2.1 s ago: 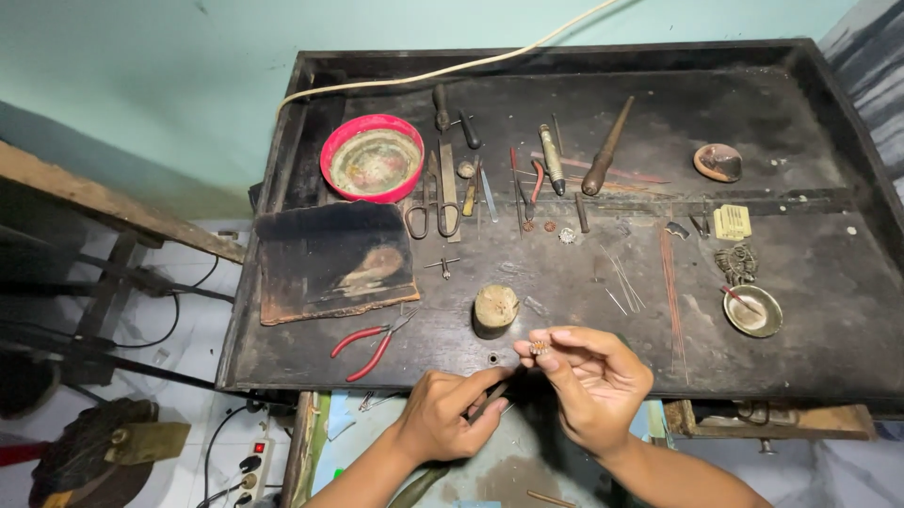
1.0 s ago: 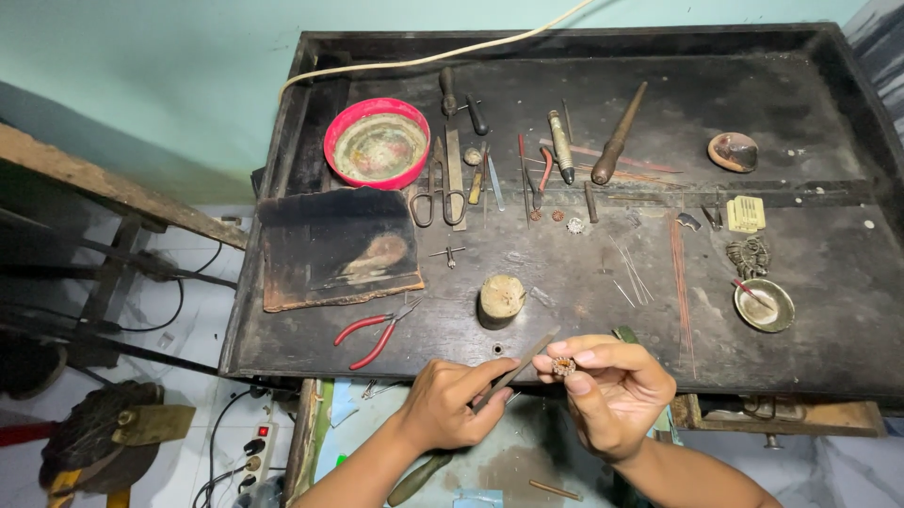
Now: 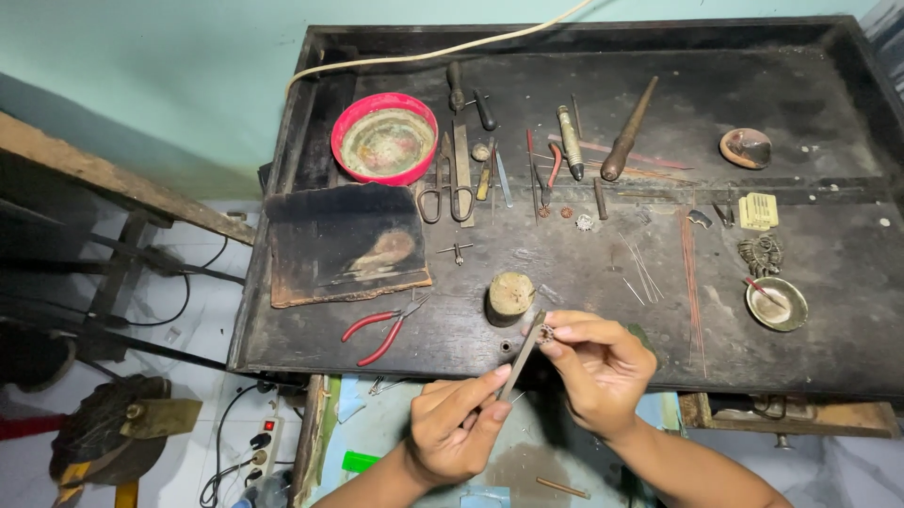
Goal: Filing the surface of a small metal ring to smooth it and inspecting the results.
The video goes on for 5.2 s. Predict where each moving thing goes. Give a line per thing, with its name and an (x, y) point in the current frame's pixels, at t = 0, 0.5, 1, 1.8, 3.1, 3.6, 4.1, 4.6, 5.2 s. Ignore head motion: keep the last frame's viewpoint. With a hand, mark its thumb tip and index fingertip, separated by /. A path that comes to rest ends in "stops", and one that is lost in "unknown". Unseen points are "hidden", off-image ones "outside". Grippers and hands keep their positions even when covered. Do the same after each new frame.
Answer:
small metal ring: (544, 334) (523, 323) (502, 336) (570, 239) (575, 237) (568, 239) (563, 248) (557, 252) (555, 257)
flat grey metal file: (520, 361) (512, 324) (497, 302) (457, 308) (461, 348) stops
thin needle file with reddish handle: (494, 178) (494, 178) (494, 178) (494, 178) (500, 169) (491, 179) (440, 263) (444, 310) hidden
left hand: (502, 403)/(501, 366) (500, 368)/(497, 337) (489, 352)/(487, 352) (458, 333)/(458, 312) (494, 208)/(488, 210) (478, 223)/(470, 223) (415, 299)/(435, 298) (392, 338)/(408, 344) (454, 362)/(436, 373)
right hand: (547, 343)/(562, 336) (529, 326)/(541, 333) (511, 333)/(521, 348) (564, 249)/(573, 233) (568, 243)/(580, 230) (563, 248)/(571, 231) (559, 258)/(566, 242) (552, 264)/(561, 248) (550, 272)/(558, 252)

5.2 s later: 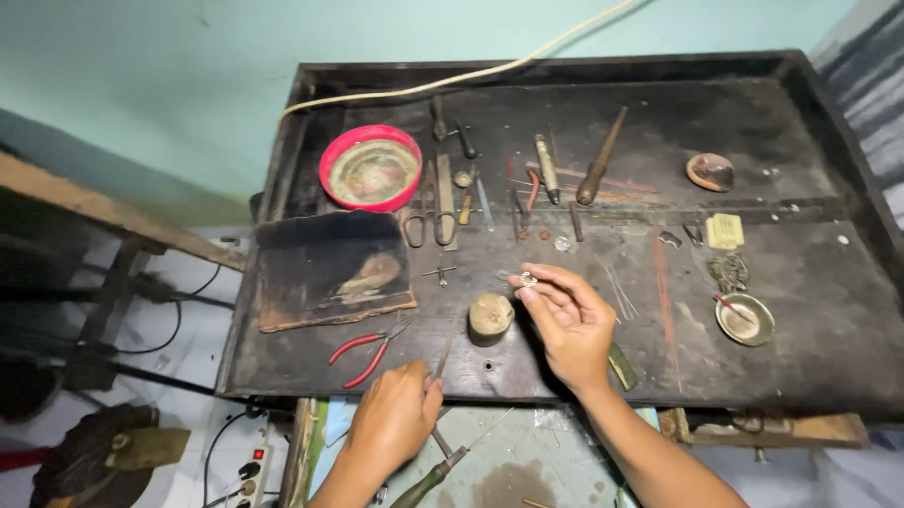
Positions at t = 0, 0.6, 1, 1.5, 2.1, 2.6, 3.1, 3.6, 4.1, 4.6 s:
small metal ring: (528, 279) (536, 269) (530, 269) (539, 262) (553, 265) (551, 274) (525, 274) (518, 278) (515, 279) (492, 290)
flat grey metal file: (439, 370) (442, 248) (478, 199) (469, 204) stops
dark file with red handle: (513, 196) (513, 196) (513, 196) (513, 196) (513, 196) (511, 184) (434, 210) (377, 241) (385, 386) (432, 358)
left hand: (437, 384)/(420, 394) (425, 286)/(416, 297) (475, 223)/(470, 230) (494, 216)/(487, 216) (517, 223)/(507, 218) (510, 213)/(497, 217) (440, 230)/(454, 214) (446, 265)/(453, 260) (409, 357)/(429, 322) (431, 375)/(429, 353)
right hand: (524, 294)/(531, 274) (532, 279)/(541, 260) (525, 279)/(533, 260) (535, 274)/(549, 255) (548, 279)/(566, 264) (551, 280)/(572, 262) (524, 283)/(536, 267) (514, 290)/(534, 267) (513, 294)/(519, 276) (502, 293)/(495, 283)

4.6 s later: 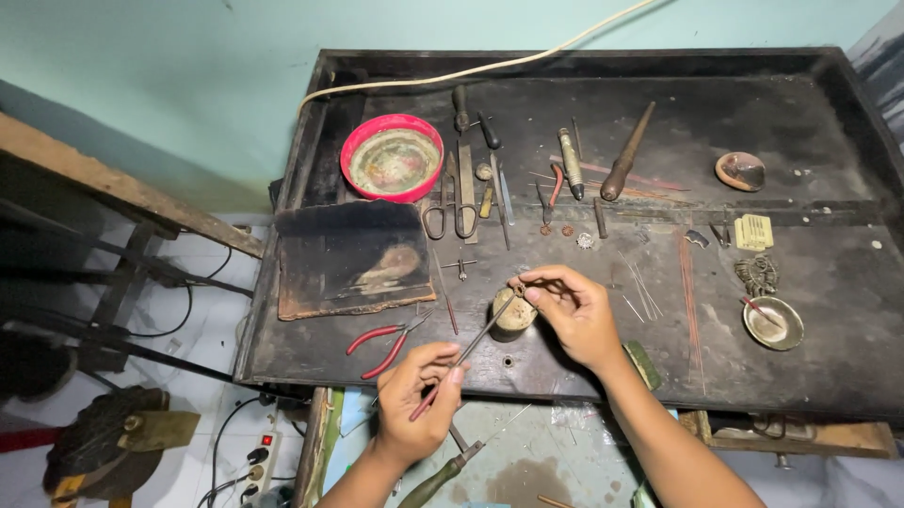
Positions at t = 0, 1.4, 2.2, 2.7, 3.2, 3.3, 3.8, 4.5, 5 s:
dark file with red handle: (462, 356) (437, 377) (461, 363) (482, 323) (485, 321) (479, 334) (473, 337) (485, 315) (483, 322)
left hand: (457, 372)/(455, 350) (450, 376)/(450, 372) (471, 375)/(467, 377) (488, 334)/(499, 320) (495, 336)/(505, 311) (480, 369)/(488, 342) (470, 375)/(477, 345) (498, 335)/(503, 315) (490, 345)/(496, 324)
right hand: (528, 291)/(522, 281) (513, 295)/(503, 288) (513, 300)/(513, 300) stops

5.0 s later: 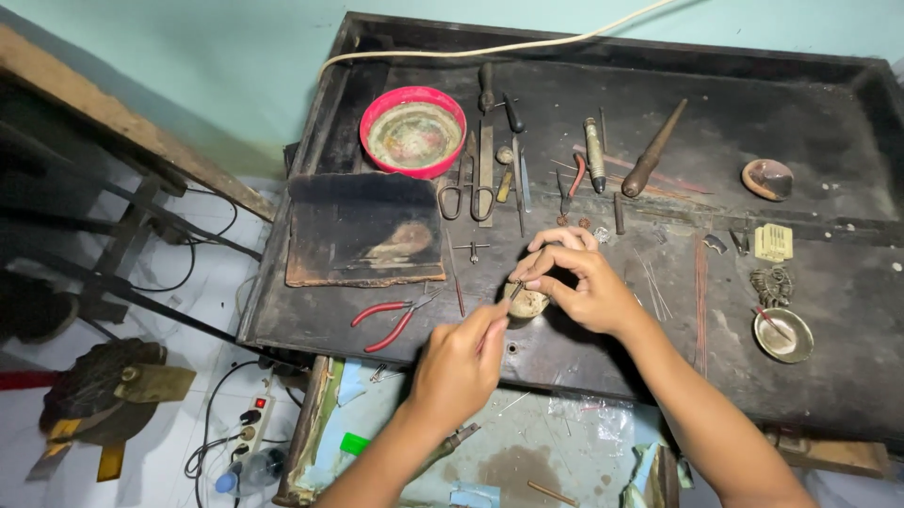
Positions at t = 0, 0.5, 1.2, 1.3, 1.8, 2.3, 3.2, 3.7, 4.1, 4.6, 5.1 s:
dark file with red handle: (508, 302) (499, 315) (513, 290) (512, 296) (506, 306) (504, 317) (502, 310) (496, 317) (512, 295) (495, 322) (499, 318)
left hand: (500, 328)/(508, 308) (486, 342)/(496, 321) (506, 315)/(515, 296) (502, 323)/(511, 304) (497, 340)/(507, 315) (491, 354)/(499, 342) (490, 342)/(502, 318) (480, 353)/(490, 330) (503, 319)/(509, 299) (474, 368)/(483, 330) (480, 355)/(492, 324)

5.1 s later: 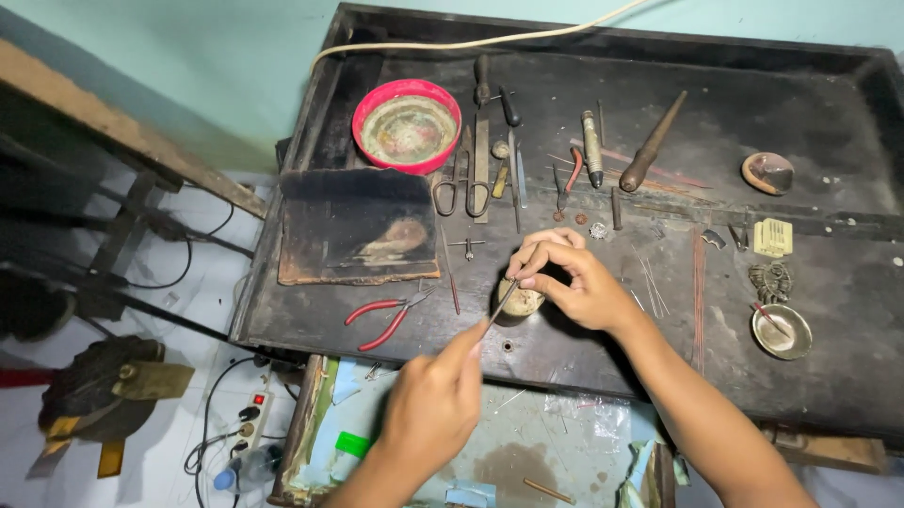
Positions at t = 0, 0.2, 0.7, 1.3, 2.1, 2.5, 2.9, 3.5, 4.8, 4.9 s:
dark file with red handle: (493, 316) (501, 296) (506, 291) (435, 336) (463, 340) (464, 342) (459, 347) (458, 351) (501, 302) (508, 294)
left hand: (473, 355)/(486, 323) (481, 329)/(491, 302) (490, 329)/(507, 297) (411, 386)/(419, 347) (448, 371)/(456, 337) (451, 372)/(457, 338) (449, 373)/(456, 354) (442, 379)/(450, 359) (491, 335)/(497, 311) (502, 319)/(507, 301)

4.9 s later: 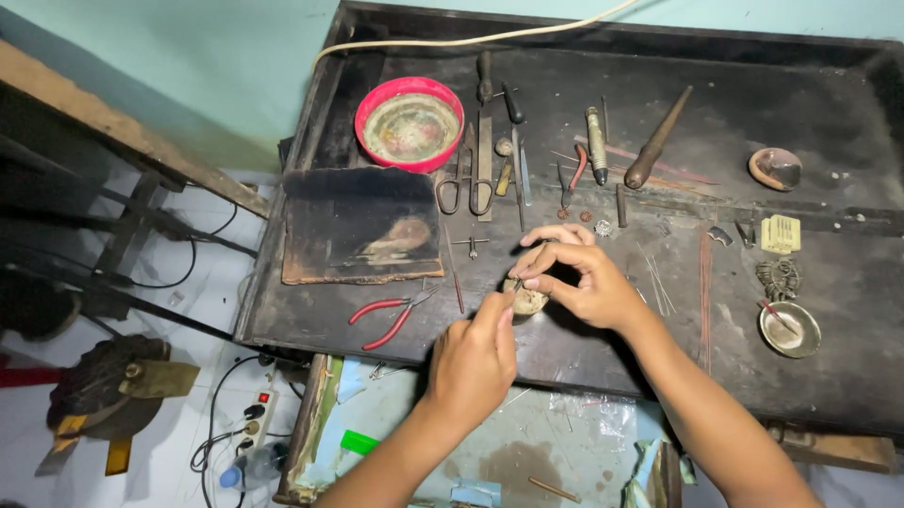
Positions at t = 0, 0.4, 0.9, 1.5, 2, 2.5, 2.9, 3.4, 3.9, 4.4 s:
dark file with red handle: (513, 292) (514, 290) (513, 289) (504, 301) (501, 312) (495, 316) (481, 336) (450, 336) (474, 306) (479, 315)
left hand: (507, 318)/(512, 300) (509, 310)/(517, 295) (504, 317)/(511, 294) (493, 340)/(498, 312) (488, 350)/(494, 322) (483, 356)/(488, 323) (477, 362)/(469, 365) (447, 362)/(441, 366) (470, 327)/(466, 313) (476, 336)/(474, 315)

